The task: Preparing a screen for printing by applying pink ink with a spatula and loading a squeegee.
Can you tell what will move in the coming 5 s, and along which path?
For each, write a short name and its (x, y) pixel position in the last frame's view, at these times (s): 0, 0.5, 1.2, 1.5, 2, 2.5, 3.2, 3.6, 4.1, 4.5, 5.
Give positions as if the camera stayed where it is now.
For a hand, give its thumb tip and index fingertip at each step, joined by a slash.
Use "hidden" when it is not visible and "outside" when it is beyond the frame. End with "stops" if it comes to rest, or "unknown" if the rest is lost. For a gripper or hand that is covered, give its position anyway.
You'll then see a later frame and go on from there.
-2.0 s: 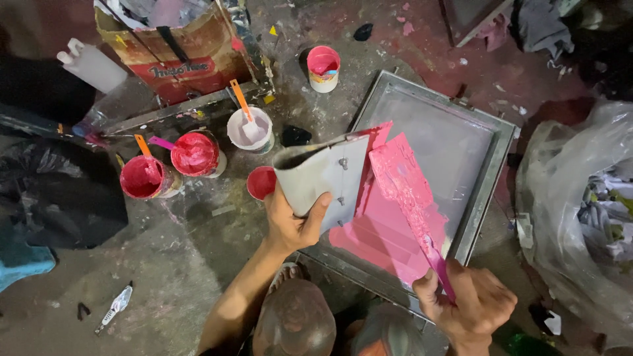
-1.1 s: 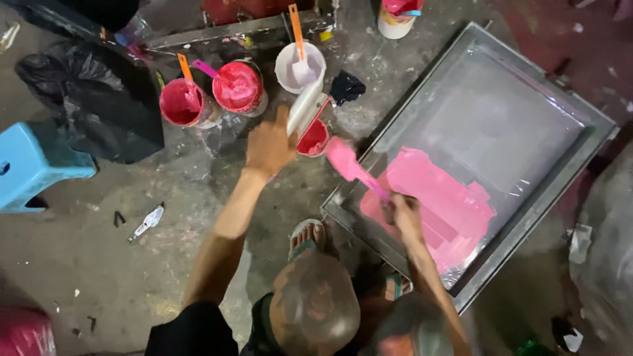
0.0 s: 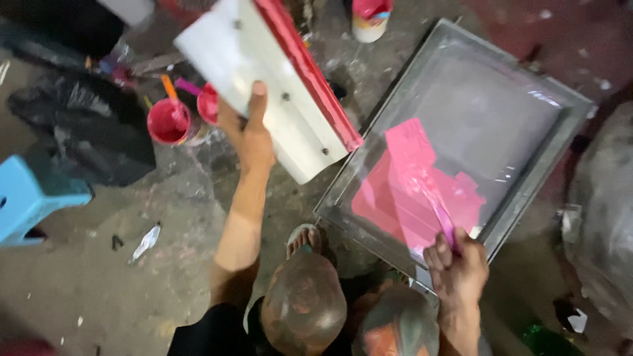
white squeegee with red blade: (272, 87) (303, 74) (327, 98) (340, 112) (362, 138) (371, 151) (383, 163) (323, 89) (311, 72) (337, 98) (374, 157)
large pink ink-covered spatula: (423, 183) (439, 200) (438, 202) (439, 199) (445, 199) (455, 198) (490, 200) (474, 224) (437, 215) (429, 210) (458, 203)
left hand: (261, 88)/(243, 69) (289, 93)/(262, 54) (333, 130)/(312, 131) (342, 148)/(317, 145) (358, 166)/(329, 132) (366, 177)/(344, 142) (380, 185)/(360, 148) (316, 105)/(288, 67) (293, 90)/(283, 65) (339, 123)/(318, 76) (370, 172)/(358, 147)
right hand: (455, 231)/(450, 253) (483, 261)/(467, 290) (489, 263)/(484, 304) (487, 261)/(477, 300) (490, 262)/(468, 283) (501, 269)/(476, 292) (537, 295)/(524, 286) (514, 287)/(489, 292) (490, 270)/(468, 301) (481, 263)/(469, 298) (505, 272)/(502, 269)

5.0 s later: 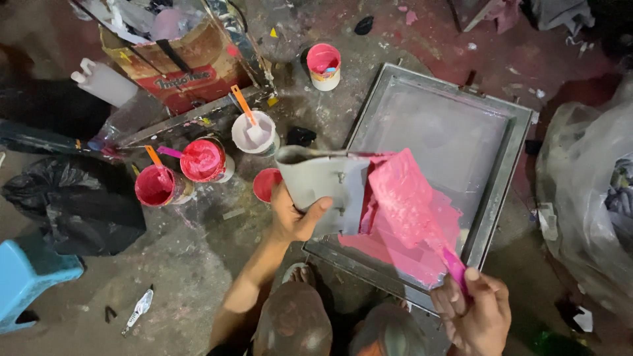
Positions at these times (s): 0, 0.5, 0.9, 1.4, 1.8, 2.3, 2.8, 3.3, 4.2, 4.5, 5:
white squeegee with red blade: (328, 188) (311, 187) (312, 190) (313, 194) (317, 197) (311, 200) (317, 201) (319, 202) (290, 182) (260, 219) (256, 173)
large pink ink-covered spatula: (417, 218) (400, 201) (388, 193) (392, 195) (389, 193) (398, 196) (377, 202) (398, 196) (418, 229) (386, 204) (301, 202)
left hand: (326, 201)/(313, 181) (317, 201)/(306, 184) (323, 205)/(314, 185) (326, 203)/(321, 192) (328, 202)/(312, 200) (311, 199)/(302, 200) (315, 195)/(304, 206) (318, 203)/(303, 212) (291, 218)/(293, 222) (251, 221)/(251, 224) (252, 200)/(245, 182)
right hand: (472, 276)/(466, 272) (440, 252)/(419, 246) (429, 244)/(423, 269) (432, 246)/(421, 273) (428, 243)/(421, 250) (428, 246)/(428, 264) (409, 247)/(420, 276) (425, 249)/(431, 275) (459, 273)/(460, 291) (419, 245)/(414, 258) (329, 228)/(338, 230)

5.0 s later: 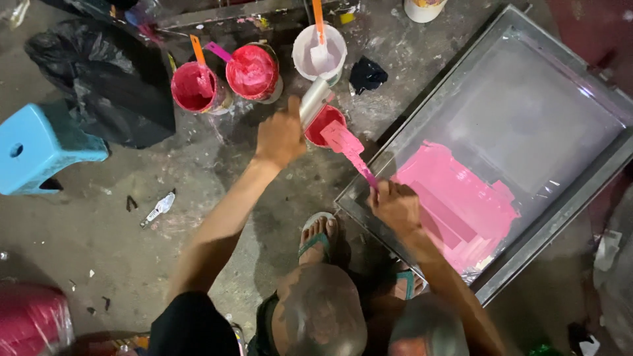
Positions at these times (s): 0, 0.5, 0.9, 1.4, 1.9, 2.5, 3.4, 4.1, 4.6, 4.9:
white squeegee with red blade: (311, 107) (313, 104) (314, 105) (313, 104) (291, 148) (417, 73) (406, 56) (379, 52) (362, 47) (376, 59)
large pink ink-covered spatula: (351, 153) (367, 127) (376, 134) (384, 150) (441, 162) (545, 224) (472, 192) (498, 211) (496, 214) (489, 222)
left hand: (300, 136)/(296, 114) (312, 131)/(304, 107) (310, 133)/(302, 108) (307, 133)/(302, 107) (277, 171)/(293, 149) (386, 144)/(350, 64) (402, 129)/(413, 94) (384, 138)/(383, 98) (375, 137)/(366, 96) (391, 153)/(387, 115)
right hand: (374, 191)/(384, 196) (414, 138)/(428, 143) (415, 153)/(433, 161) (409, 186)/(423, 190) (465, 214)/(448, 224) (554, 291)/(527, 297) (492, 254)/(471, 277) (535, 282)/(509, 306) (541, 294)/(511, 311) (544, 294)/(534, 328)

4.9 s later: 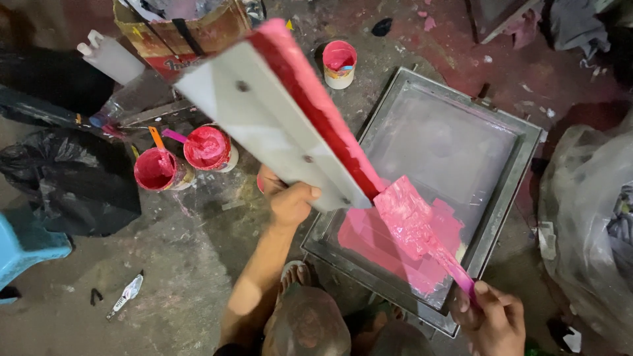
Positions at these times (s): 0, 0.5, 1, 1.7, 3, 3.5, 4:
white squeegee with red blade: (285, 121) (356, 174) (328, 161) (283, 113) (298, 129) (276, 119) (263, 120)
large pink ink-covered spatula: (420, 232) (437, 227) (458, 226) (411, 243) (409, 224) (427, 223) (426, 221)
left hand: (315, 187)/(303, 159) (341, 213)/(326, 209) (322, 211)/(325, 184) (298, 176)/(289, 149) (314, 184)/(308, 149) (308, 182)/(282, 148) (312, 189)/(289, 166)
right hand: (478, 285)/(480, 319) (489, 289)/(487, 322) (500, 292)/(481, 321) (462, 293)/(458, 326) (440, 271)/(427, 300) (460, 291)/(451, 305) (469, 289)/(446, 310)

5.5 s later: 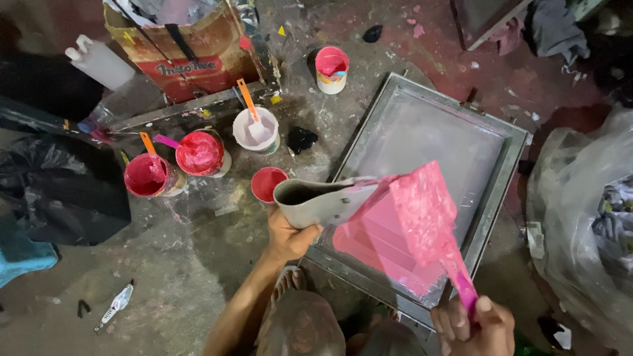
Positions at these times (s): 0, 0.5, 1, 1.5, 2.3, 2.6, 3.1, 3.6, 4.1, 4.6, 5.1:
white squeegee with red blade: (324, 201) (248, 203) (250, 179) (251, 178) (239, 180) (224, 145) (236, 140) (277, 156) (290, 166) (299, 175) (301, 191)
large pink ink-covered spatula: (435, 229) (343, 199) (299, 205) (305, 206) (343, 214) (363, 235) (357, 226) (366, 214) (373, 207) (383, 202) (391, 192)
left hand: (316, 224)/(312, 219) (242, 236)/(230, 233) (242, 213)/(237, 202) (241, 213)/(235, 201) (243, 203)/(230, 190) (237, 174)/(231, 160) (257, 182)/(244, 158) (282, 198)/(260, 206) (292, 208)/(271, 212) (297, 214)/(280, 216) (292, 220)/(279, 207)
right hand: (481, 299)/(468, 333) (369, 244)/(372, 251) (325, 231)/(333, 233) (327, 234)/(336, 236) (363, 257)/(370, 255) (397, 286)/(410, 279) (397, 277)/(404, 276) (402, 272)/(407, 268) (402, 267)/(407, 265) (409, 268)/(415, 267) (420, 265)/(423, 259)

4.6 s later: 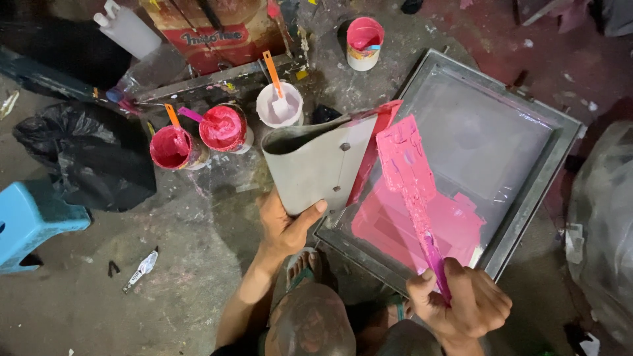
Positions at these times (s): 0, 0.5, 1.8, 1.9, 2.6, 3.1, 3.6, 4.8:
white squeegee with red blade: (326, 160) (326, 177) (273, 155) (272, 154) (187, 195) (213, 160) (258, 150) (293, 125)
large pink ink-covered spatula: (415, 196) (425, 185) (322, 220) (325, 220) (390, 203) (362, 190) (382, 190) (403, 209)
left hand: (321, 202)/(303, 203) (315, 207)/(302, 192) (263, 186)/(255, 175) (262, 187)/(254, 176) (174, 214)/(175, 189) (218, 169)/(162, 144) (242, 151)/(228, 141) (287, 142)/(256, 119)
right hand: (438, 269)/(445, 268) (451, 268)/(455, 260) (353, 227)/(350, 242) (358, 233)/(357, 251) (419, 247)/(420, 246) (400, 210)/(402, 228) (406, 232)/(401, 242) (437, 261)/(443, 259)

